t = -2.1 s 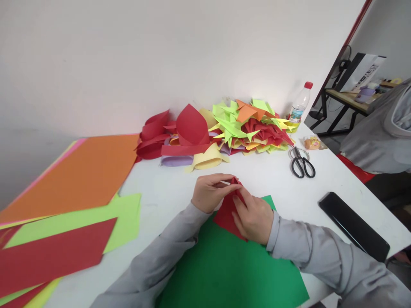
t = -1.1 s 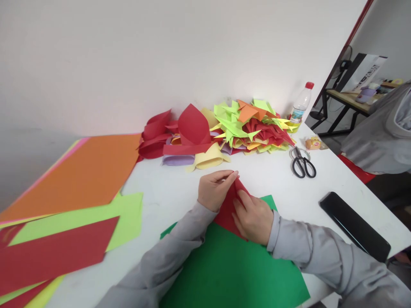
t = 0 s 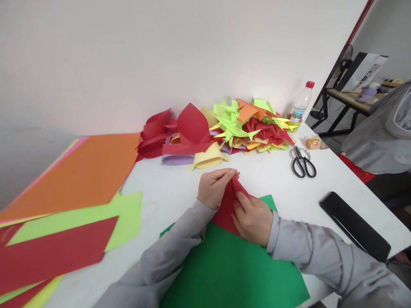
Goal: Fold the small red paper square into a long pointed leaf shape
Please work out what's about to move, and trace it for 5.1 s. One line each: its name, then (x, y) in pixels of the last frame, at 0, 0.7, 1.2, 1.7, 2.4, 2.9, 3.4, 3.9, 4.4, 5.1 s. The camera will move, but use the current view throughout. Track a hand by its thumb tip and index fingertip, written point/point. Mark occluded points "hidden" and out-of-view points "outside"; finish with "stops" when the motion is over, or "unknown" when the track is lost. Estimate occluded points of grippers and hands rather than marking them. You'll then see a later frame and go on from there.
small red folded paper: (229, 207) (230, 207) (229, 207) (229, 207) (230, 205) (232, 206) (235, 211) (240, 214) (241, 209) (243, 208)
left hand: (234, 170)/(237, 173) (234, 171)/(237, 174) (233, 171)/(237, 172) (232, 169)/(234, 175) (238, 173)/(240, 178) (233, 174)/(228, 166) (240, 190)/(237, 178) (244, 195)/(237, 177) (248, 225)/(244, 195) (253, 239)/(244, 196)
right hand: (233, 213)/(235, 207) (233, 214)/(234, 207) (234, 214)/(235, 207) (233, 214)/(234, 207) (231, 216)/(236, 214) (233, 227)/(236, 215) (235, 226)/(236, 214) (248, 213)/(244, 213) (247, 210)/(246, 210) (254, 198)/(248, 196)

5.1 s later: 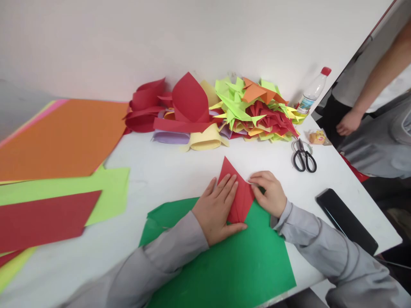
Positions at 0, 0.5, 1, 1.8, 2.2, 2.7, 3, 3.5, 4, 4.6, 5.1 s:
small red folded paper: (238, 196) (240, 197) (238, 199) (240, 194) (239, 195) (233, 187) (232, 186) (233, 186) (233, 187) (232, 187) (234, 197)
left hand: (246, 227)/(240, 184) (247, 227)/(244, 186) (247, 236)/(242, 185) (248, 241)/(242, 186) (248, 238)/(243, 187) (224, 222)/(236, 211) (222, 230)/(237, 215) (217, 240)/(238, 221) (220, 239)/(237, 222) (225, 246)/(242, 219) (227, 250)/(245, 235)
right hand: (251, 187)/(244, 185) (248, 188)/(243, 184) (242, 198)/(244, 199) (244, 218)/(234, 220) (243, 221)/(237, 224) (250, 207)/(237, 207) (248, 206)/(237, 205) (250, 208)/(237, 207) (250, 208)/(236, 207) (249, 208)/(237, 207) (248, 200)/(238, 197)

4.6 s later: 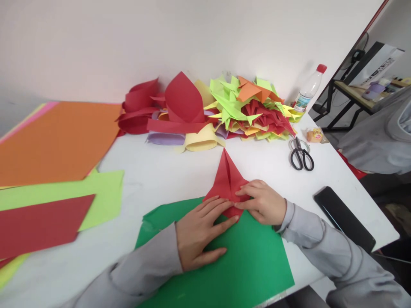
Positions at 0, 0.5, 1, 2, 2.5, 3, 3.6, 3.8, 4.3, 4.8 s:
small red folded paper: (229, 187) (231, 197) (237, 204) (236, 208) stops
left hand: (223, 247)/(239, 219) (225, 251)/(242, 235) (237, 221)/(236, 200) (240, 192)/(237, 170) (239, 193)/(234, 170) (240, 193)/(237, 170) (241, 194)/(236, 173) (240, 193)/(238, 170) stops
right hand: (247, 208)/(234, 207) (245, 200)/(235, 198) (242, 197)/(234, 183) (242, 198)/(234, 181) (241, 198)/(233, 181) (241, 182)/(236, 171) (231, 176)/(231, 165) (229, 177)/(231, 163) (225, 178)/(230, 160) (225, 176)/(231, 161)

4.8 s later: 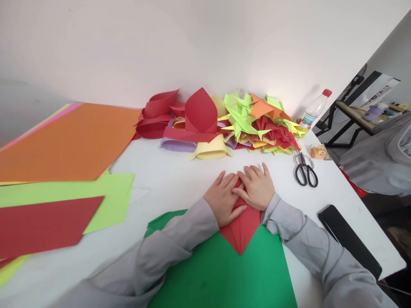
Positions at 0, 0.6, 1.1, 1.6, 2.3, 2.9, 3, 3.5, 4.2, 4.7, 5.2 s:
right hand: (232, 187)/(238, 171) (234, 188)/(240, 174) (234, 187)/(240, 178) (237, 188)/(241, 182) (242, 215)/(246, 197) (249, 215)/(250, 204) (248, 213)/(247, 202) (240, 194)/(241, 184) (243, 177)/(241, 172) stops

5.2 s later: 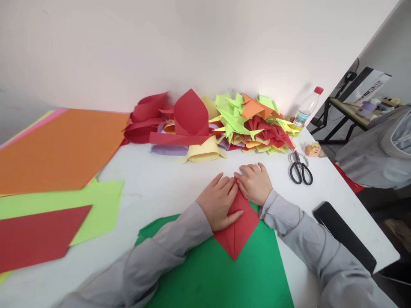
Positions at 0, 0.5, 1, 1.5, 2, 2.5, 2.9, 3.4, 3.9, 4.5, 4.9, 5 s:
small red folded paper: (238, 223) (237, 217) (241, 219) (243, 220) (242, 222) (243, 222) (243, 222) (246, 219) (247, 217) (234, 213) stops
left hand: (243, 210)/(238, 187) (235, 224)/(229, 212) (242, 209)/(239, 195) (245, 210)/(241, 192) (245, 211)/(241, 192) (245, 211)/(240, 192) (246, 211)/(241, 199) (246, 217)/(249, 209) (245, 218)/(246, 206) (247, 246)/(250, 232) (250, 259)/(252, 246) (251, 243)/(253, 236)
right hand: (238, 181)/(234, 175) (235, 182)/(234, 175) (239, 180)/(234, 175) (240, 173)/(237, 167) (233, 175)/(234, 167) stops

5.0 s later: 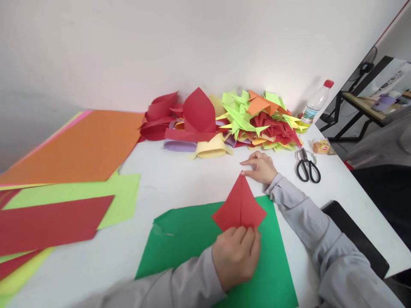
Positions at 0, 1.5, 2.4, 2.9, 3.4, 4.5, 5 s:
left hand: (255, 238)/(258, 231) (245, 269)/(243, 260) (220, 239)/(237, 234) (218, 239)/(241, 235) (221, 244)/(240, 242) (229, 241)/(239, 239) (235, 238)/(243, 236)
right hand: (240, 173)/(241, 164) (236, 180)/(237, 167) stops

